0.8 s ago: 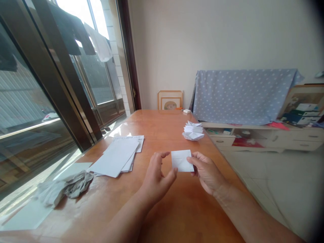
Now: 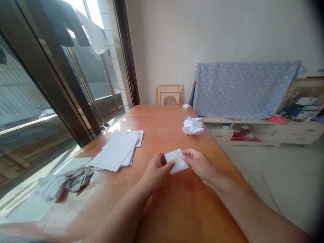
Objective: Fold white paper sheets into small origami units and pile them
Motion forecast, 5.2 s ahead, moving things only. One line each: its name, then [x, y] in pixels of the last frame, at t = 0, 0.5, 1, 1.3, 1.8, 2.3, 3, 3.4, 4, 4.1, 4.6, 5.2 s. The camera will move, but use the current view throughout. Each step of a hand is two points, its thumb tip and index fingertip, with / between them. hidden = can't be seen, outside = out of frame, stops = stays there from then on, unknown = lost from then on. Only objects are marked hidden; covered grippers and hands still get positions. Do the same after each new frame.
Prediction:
small folded white origami paper: [176, 161] [179, 172] [179, 173] [179, 172] [178, 172] [177, 172] [177, 171] [179, 172] [179, 172] [179, 172] [179, 174] [180, 168]
left hand: [175, 160]/[171, 157] [172, 173]/[182, 167] [175, 176]/[180, 176] stops
right hand: [181, 156]/[180, 157] [182, 163]/[182, 165] [181, 164]/[179, 164] [182, 165]/[180, 167] [181, 180]/[183, 177] [181, 186]/[183, 175] [178, 181]/[183, 175] [185, 167]/[187, 170] [188, 167]/[193, 168] [186, 169]/[191, 170] [182, 168]/[185, 164] [180, 164]/[180, 159]

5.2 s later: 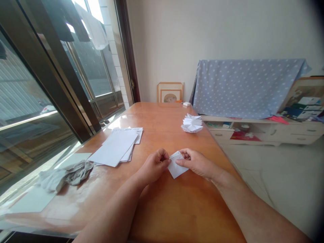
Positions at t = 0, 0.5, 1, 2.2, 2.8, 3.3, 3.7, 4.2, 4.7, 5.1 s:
small folded white origami paper: [177, 165] [175, 162] [172, 167] [173, 168] [173, 173] [173, 174] [171, 169] [171, 172] [173, 173] [173, 174]
left hand: [171, 161]/[168, 162] [170, 157]/[170, 160] [163, 171]/[167, 169] [164, 165]/[165, 167] [162, 170]/[163, 169] [163, 167]/[164, 167] [177, 188]/[180, 189] [174, 192]/[180, 188] [171, 188]/[175, 179] [169, 186]/[173, 179]
right hand: [177, 161]/[178, 156] [178, 156]/[179, 159] [181, 171]/[178, 171] [178, 163]/[181, 169] [178, 168]/[184, 173] [178, 166]/[183, 171] stops

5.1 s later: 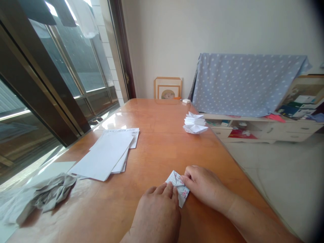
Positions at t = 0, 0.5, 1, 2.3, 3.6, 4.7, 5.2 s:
left hand: [174, 208]/[178, 196] [174, 206]/[177, 203] [175, 202]/[178, 199] [176, 204]/[179, 200] [156, 192]/[160, 177] [159, 192]/[163, 185] [168, 190]/[168, 181]
right hand: [184, 176]/[189, 183] [183, 177]/[189, 182] [183, 176]/[191, 179] [184, 188]/[179, 190] [176, 186]/[176, 179] [186, 176]/[182, 175] [180, 181]/[182, 181]

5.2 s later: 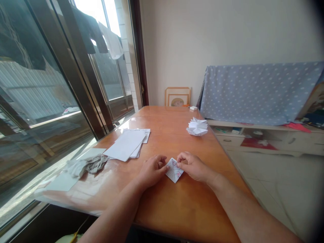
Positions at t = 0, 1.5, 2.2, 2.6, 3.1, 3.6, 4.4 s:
left hand: [168, 168]/[169, 163] [162, 175]/[168, 173] [164, 176]/[165, 179] [167, 171]/[163, 178] [166, 170]/[162, 175] stops
right hand: [178, 164]/[179, 165] [185, 173]/[182, 175] [181, 173]/[178, 177] [179, 169]/[181, 173] [179, 168]/[183, 172] stops

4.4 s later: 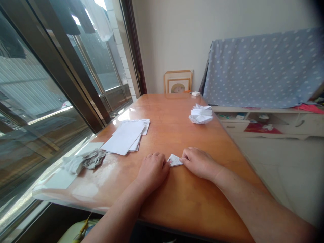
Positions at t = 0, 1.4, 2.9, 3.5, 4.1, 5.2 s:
small folded white origami paper: [174, 161] [176, 159] [172, 161] [170, 161] [171, 163] [178, 142]
left hand: [168, 161]/[164, 167] [175, 172]/[182, 169] [165, 163]/[171, 164] [165, 164]/[169, 165] [164, 161]/[166, 163] [169, 143]/[167, 141]
right hand: [182, 158]/[186, 162] [185, 160]/[194, 160] [169, 165]/[179, 162] [166, 168]/[177, 164] [169, 156]/[179, 162] [182, 141]/[180, 145]

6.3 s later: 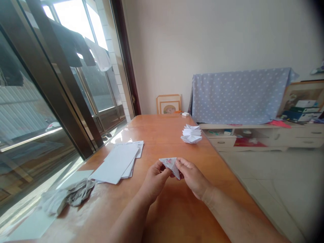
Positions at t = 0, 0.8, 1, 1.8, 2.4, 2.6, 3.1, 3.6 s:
left hand: [175, 168]/[176, 167] [169, 168]/[169, 168] [170, 169]/[169, 165] [170, 167]/[169, 158] [168, 164]/[167, 159] [169, 165]/[167, 159] [168, 165]/[167, 160] [166, 163]/[168, 164]
right hand: [178, 159]/[172, 166] [176, 167]/[176, 156] [176, 168]/[173, 160] [178, 165]/[171, 161] [179, 161]/[175, 162] [175, 162]/[173, 169] [171, 167]/[168, 175] [169, 172]/[168, 178]

